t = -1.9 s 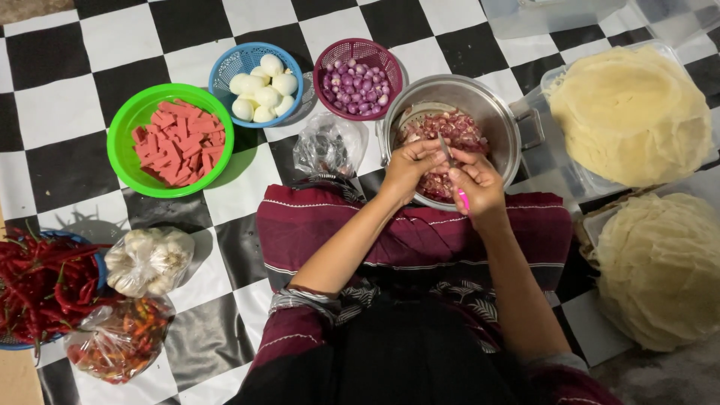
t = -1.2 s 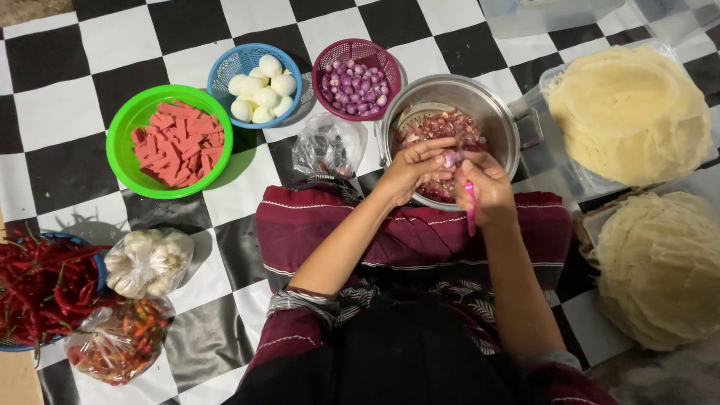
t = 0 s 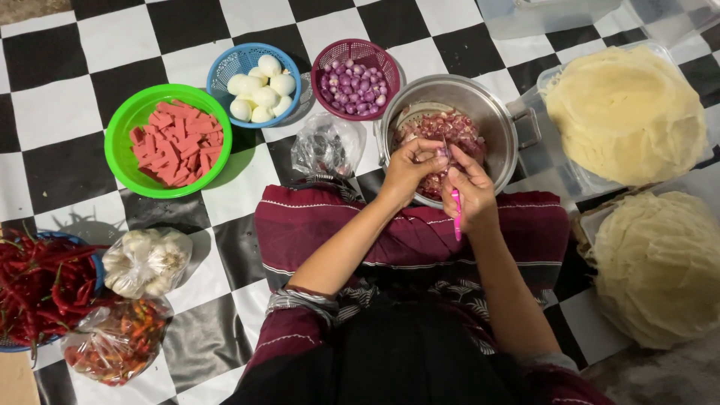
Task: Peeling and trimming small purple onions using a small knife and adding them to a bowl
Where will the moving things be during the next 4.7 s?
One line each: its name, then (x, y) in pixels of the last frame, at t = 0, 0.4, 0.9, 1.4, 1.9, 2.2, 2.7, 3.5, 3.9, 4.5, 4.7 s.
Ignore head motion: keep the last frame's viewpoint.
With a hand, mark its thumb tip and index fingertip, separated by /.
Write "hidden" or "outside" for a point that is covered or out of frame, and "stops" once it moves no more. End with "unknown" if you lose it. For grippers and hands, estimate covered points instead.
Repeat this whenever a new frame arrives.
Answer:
small knife with pink handle: (453, 188) (459, 181) (456, 188) (456, 191) (465, 189) (459, 193) (460, 193) (461, 192) (460, 192) (482, 188) (481, 188)
left hand: (446, 160)/(441, 143) (439, 155)/(441, 140) (445, 162)/(443, 150) (435, 157)/(440, 146) (443, 160)/(448, 146) (445, 162)/(446, 145) (442, 159)/(445, 145) (443, 160)/(444, 145) (444, 159)/(443, 146) (432, 143)/(435, 131) (397, 80)/(395, 67)
right hand: (453, 171)/(454, 147) (461, 162)/(454, 146) (452, 176)/(452, 154) (455, 176)/(448, 160) (468, 172)/(463, 153) (459, 176)/(456, 154) (457, 178)/(456, 153) (458, 176)/(455, 155) (456, 175)/(452, 156) (484, 164)/(481, 144) (481, 169)/(475, 145)

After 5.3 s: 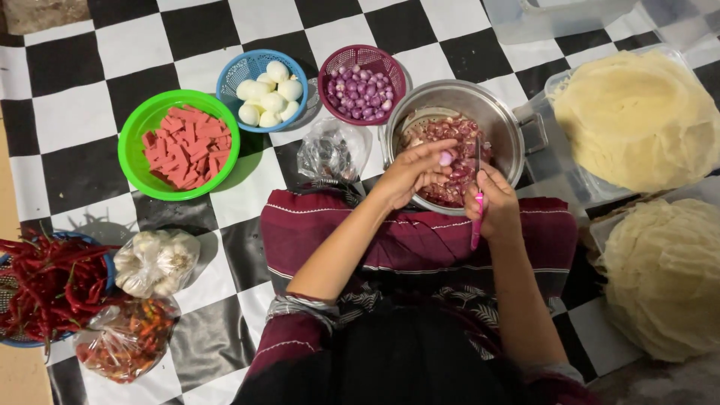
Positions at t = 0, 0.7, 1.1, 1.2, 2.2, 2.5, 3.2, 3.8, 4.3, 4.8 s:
small knife with pink handle: (479, 191) (469, 197) (473, 193) (464, 195) stops
left hand: (440, 155)/(450, 141) (445, 170)/(450, 152) (444, 166)/(450, 148) (446, 168)/(450, 149) (446, 169)/(444, 150) (446, 164)/(447, 144) (444, 167)/(443, 148) (448, 168)/(447, 149) (448, 165)/(450, 146) (440, 160)/(441, 145)
right hand: (482, 173)/(474, 161) (469, 179)/(466, 159) (474, 178)/(471, 156) (462, 182)/(460, 157) (460, 174)/(456, 154) (460, 173)/(455, 154) (458, 182)/(455, 157) (462, 176)/(456, 157) (469, 174)/(461, 155) (461, 181)/(456, 155)

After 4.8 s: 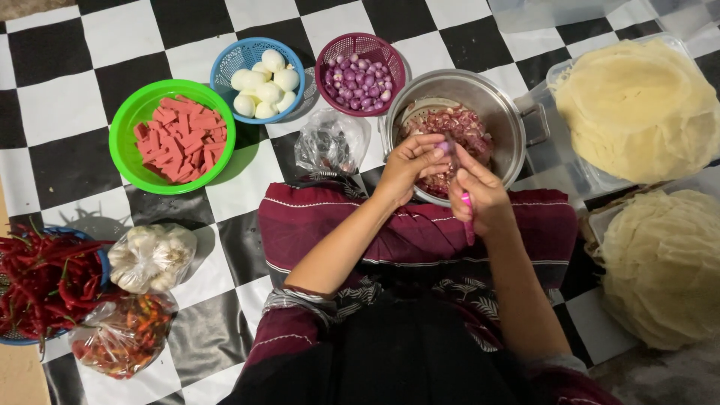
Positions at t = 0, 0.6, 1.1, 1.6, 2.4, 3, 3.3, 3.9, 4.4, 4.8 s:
small knife with pink handle: (464, 189) (462, 188) (472, 183) (500, 200) (507, 192) (508, 193) (500, 185) (484, 181) (477, 185) (479, 185)
small purple onion: (446, 147) (444, 151) (449, 151) (412, 103) hidden hidden hidden hidden hidden hidden
small purple onion: hidden hidden hidden hidden hidden hidden hidden (455, 138) (457, 146) (461, 151)
clear plastic bag of unpeeled onions: (332, 141) (332, 141) (332, 141) (332, 141) (327, 145) (356, 147) (362, 151) stops
left hand: (441, 152)/(442, 137) (443, 156)/(442, 142) (450, 158)/(449, 136) (421, 109)/(419, 93) (332, 158)/(325, 158) (360, 158)/(355, 151) (340, 138)/(339, 141) (455, 147)/(443, 123) (466, 152)/(457, 133) (470, 159)/(459, 136)
right hand: (462, 174)/(457, 147) (460, 171)/(455, 151) (476, 163)/(467, 144) (517, 169)/(507, 193) (518, 171)/(509, 190) (520, 172)/(510, 191) (506, 165)/(498, 177) (485, 167)/(478, 133) (476, 175)/(474, 151) (475, 172)/(475, 153)

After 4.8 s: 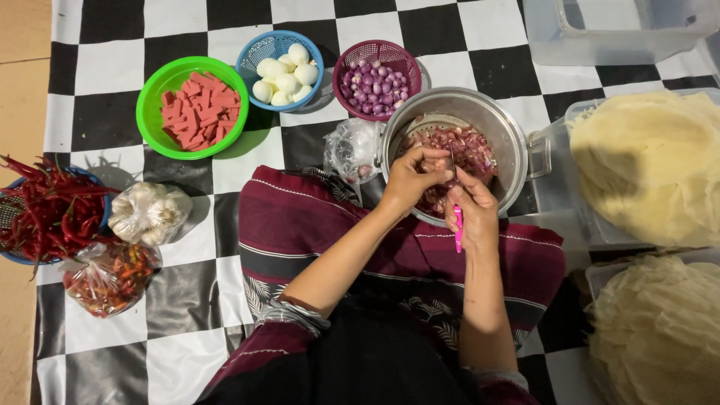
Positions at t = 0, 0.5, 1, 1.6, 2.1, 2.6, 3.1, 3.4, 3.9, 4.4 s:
right hand: (456, 189)/(459, 171) (465, 188)/(463, 173) (474, 185)/(472, 167) (448, 195)/(455, 171) (447, 188)/(453, 176) (449, 184)/(452, 174) (467, 184)/(466, 173) (469, 184)/(467, 171) (467, 191)/(464, 170) (458, 192)/(463, 166)

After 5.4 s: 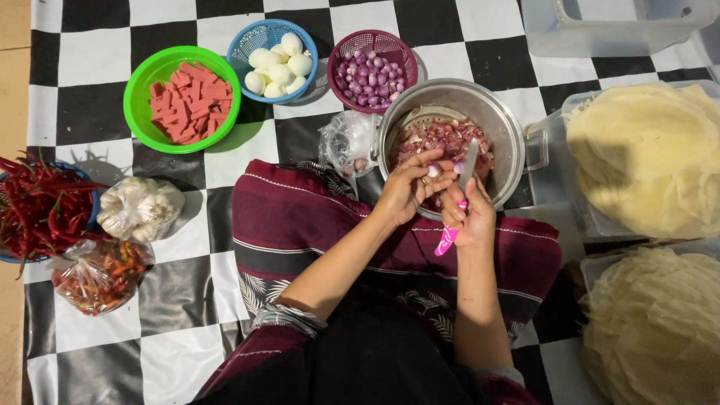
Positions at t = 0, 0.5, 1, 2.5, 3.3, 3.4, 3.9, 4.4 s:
small knife with pink handle: (461, 198) (453, 202) (455, 202) (453, 204) (449, 205) (454, 204) (466, 198) (476, 195)
small purple onion: (434, 170) (443, 170) (440, 172) (439, 166) (438, 166) (439, 166) (440, 161) (450, 157)
left hand: (429, 169)/(442, 152) (441, 170)/(442, 154) (436, 170)/(442, 159) (437, 167)/(440, 154) (435, 166)/(437, 153) (433, 166)/(439, 153) (433, 159)/(442, 151) (443, 152)/(450, 148)
right hand: (472, 181)/(466, 167) (455, 185)/(454, 168) (461, 185)/(453, 174) (453, 186)/(453, 164) (446, 190)/(450, 164) (453, 187)/(454, 165) (471, 181)/(475, 158) (485, 177)/(492, 156)

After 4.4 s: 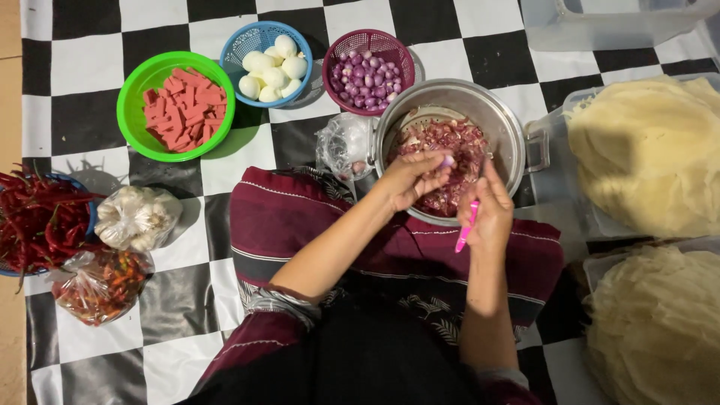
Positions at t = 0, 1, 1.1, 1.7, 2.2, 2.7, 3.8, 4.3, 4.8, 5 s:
small knife with pink handle: (475, 200) (471, 203) (468, 204) (458, 210) (468, 206) (459, 207) stops
left hand: (440, 157)/(448, 153) (448, 158)/(458, 141) (450, 162)/(453, 148) (449, 177)/(448, 152) (448, 175)/(454, 152) (449, 173)/(450, 150) (446, 178)/(446, 155) (451, 180)/(446, 159) (447, 173)/(446, 152) (442, 171)/(443, 153)
right hand: (484, 182)/(491, 161) (475, 189)/(479, 167) (472, 189)/(479, 162) (460, 196)/(464, 170) (472, 189)/(475, 169) (459, 191)/(463, 170) (468, 190)/(469, 173) stops

